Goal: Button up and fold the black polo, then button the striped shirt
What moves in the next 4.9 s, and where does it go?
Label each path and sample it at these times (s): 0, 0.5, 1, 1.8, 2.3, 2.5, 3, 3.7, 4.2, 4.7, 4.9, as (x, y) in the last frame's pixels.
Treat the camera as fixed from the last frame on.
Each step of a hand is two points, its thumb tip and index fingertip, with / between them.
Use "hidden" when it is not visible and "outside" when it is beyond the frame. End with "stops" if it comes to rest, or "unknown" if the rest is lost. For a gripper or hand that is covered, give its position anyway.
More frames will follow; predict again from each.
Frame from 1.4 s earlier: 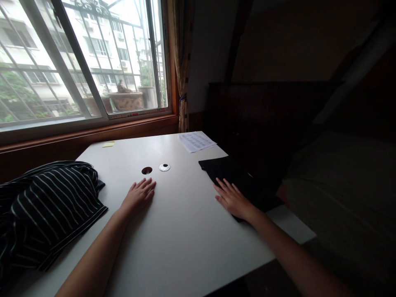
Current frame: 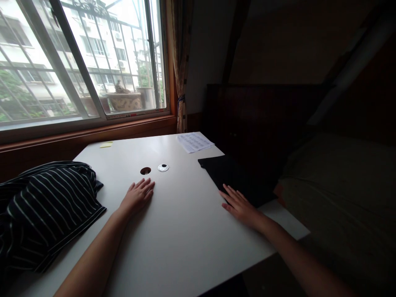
black shirt with white stripes: (53, 208) (53, 208) (53, 208) (53, 208) (53, 208) (53, 208) (52, 210) (135, 197) (157, 216) (179, 206) (180, 206)
left hand: (152, 191)/(155, 183) (152, 191)/(154, 183) (152, 191)/(154, 183) (152, 191)/(154, 183) (129, 179)/(132, 175) (100, 173)/(98, 167) (33, 201)/(28, 200) (171, 213)/(178, 209) (142, 209)/(146, 193) (137, 210)/(137, 195) (142, 215)/(145, 203)
right hand: (225, 204)/(220, 191) (269, 189)/(270, 184) (270, 189)/(268, 183) (205, 184)/(207, 175) (203, 187)/(202, 180) (204, 187)/(202, 181) (204, 187)/(202, 181) (197, 195)/(192, 185) (187, 208)/(182, 210) (206, 184)/(202, 180) (207, 182)/(202, 180)

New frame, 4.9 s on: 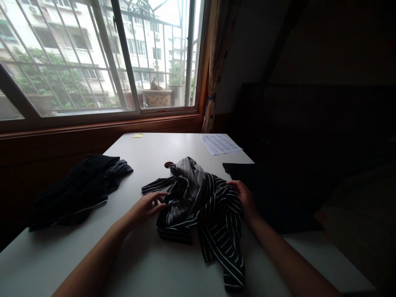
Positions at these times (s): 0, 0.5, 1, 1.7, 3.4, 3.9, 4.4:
black shirt with white stripes: (200, 206) (199, 206) (198, 210) (196, 215) (192, 219) (182, 223) (176, 223)
left hand: (165, 205)/(168, 195) (161, 194)/(161, 182) (158, 197)/(161, 184) (148, 185)/(146, 177) (166, 209)/(175, 198) (145, 189)/(148, 189) (133, 183)/(137, 182)
right hand: (233, 188)/(227, 185) (230, 184)/(225, 185) (186, 190)/(174, 180) (207, 182)/(212, 183) (209, 186)/(208, 188) (191, 239)/(183, 233) (188, 186)/(192, 180)

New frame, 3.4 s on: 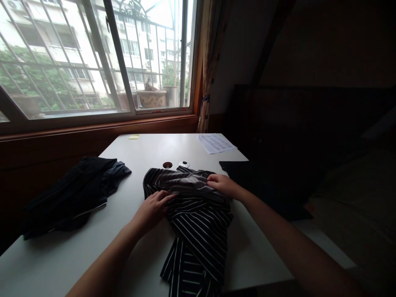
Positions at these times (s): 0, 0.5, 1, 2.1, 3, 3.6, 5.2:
black shirt with white stripes: (193, 216) (185, 220) (178, 221) (192, 225) (193, 207) (193, 214) (192, 209)
left hand: (168, 207)/(176, 196) (146, 189)/(149, 189) (134, 184)/(137, 183) unknown
right hand: (208, 184)/(207, 185) (195, 234)/(187, 229) (188, 184)/(191, 179) (222, 174)/(221, 173) (229, 144)/(231, 138) (225, 151)/(225, 146) (255, 177)/(251, 175)

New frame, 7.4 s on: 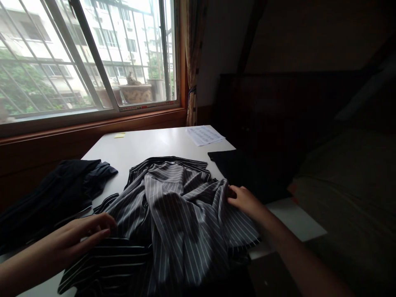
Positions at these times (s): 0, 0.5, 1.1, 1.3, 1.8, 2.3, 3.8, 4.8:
black shirt with white stripes: (173, 223) (164, 222) (162, 218) (164, 216) (159, 219) (160, 222) (172, 220) (175, 218)
left hand: (102, 232)/(113, 225) (178, 189)/(182, 182) (214, 189)/(213, 183) (206, 179)/(207, 177) (158, 165)/(158, 163) (137, 183)/(133, 175) (140, 174)/(139, 177) (170, 165)/(169, 161)
right hand: (229, 199)/(227, 196) (195, 264)/(182, 261) outside (193, 295)/outside (194, 250)/(182, 252) (177, 187)/(179, 171) (195, 170)/(196, 170) (179, 158)/(177, 156)

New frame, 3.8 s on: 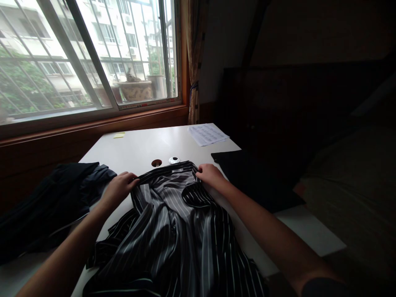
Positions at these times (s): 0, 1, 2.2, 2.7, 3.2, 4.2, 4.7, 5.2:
black shirt with white stripes: (173, 229) (176, 229) (180, 228) (183, 228) stops
left hand: (139, 179)/(138, 182) (171, 169)/(170, 165) (171, 184)/(173, 179) (171, 181)/(175, 178) (173, 180)/(172, 179) (184, 180)/(182, 181) stops
right hand: (198, 174)/(199, 174) (180, 162)/(178, 159) (182, 184)/(178, 179) (184, 182)/(182, 181) (188, 179)/(184, 174) (192, 181)/(189, 179) (189, 180)/(184, 181) (187, 183)/(184, 184)

